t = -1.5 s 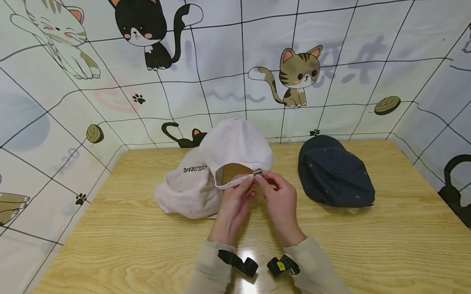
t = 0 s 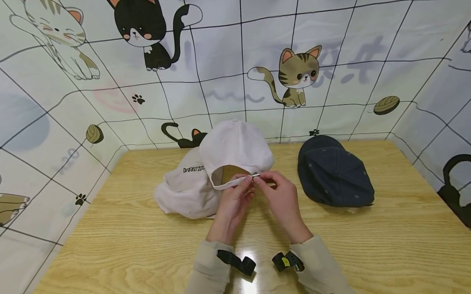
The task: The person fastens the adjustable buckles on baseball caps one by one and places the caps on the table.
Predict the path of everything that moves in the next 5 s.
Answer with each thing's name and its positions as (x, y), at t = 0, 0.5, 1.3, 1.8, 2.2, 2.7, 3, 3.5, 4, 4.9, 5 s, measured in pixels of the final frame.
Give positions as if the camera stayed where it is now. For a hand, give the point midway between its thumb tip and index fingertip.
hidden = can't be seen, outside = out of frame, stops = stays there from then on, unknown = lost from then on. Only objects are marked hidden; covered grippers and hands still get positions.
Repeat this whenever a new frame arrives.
left hand: (252, 177) (252, 179) (250, 178) (257, 182) (257, 185) (255, 186) stops
right hand: (259, 178) (258, 182) (257, 182) (258, 186) (255, 190) stops

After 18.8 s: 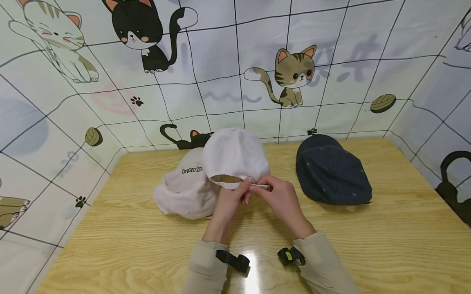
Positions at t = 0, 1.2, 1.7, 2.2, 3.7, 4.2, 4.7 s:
white baseball cap: (235, 157) (238, 157) (237, 156) (237, 155) (259, 158) (259, 163) (261, 169)
left hand: (254, 184) (264, 190) (260, 188) (253, 186) (241, 169) (239, 173) (239, 176)
right hand: (256, 189) (262, 186) (261, 183) (274, 171) (291, 166) stops

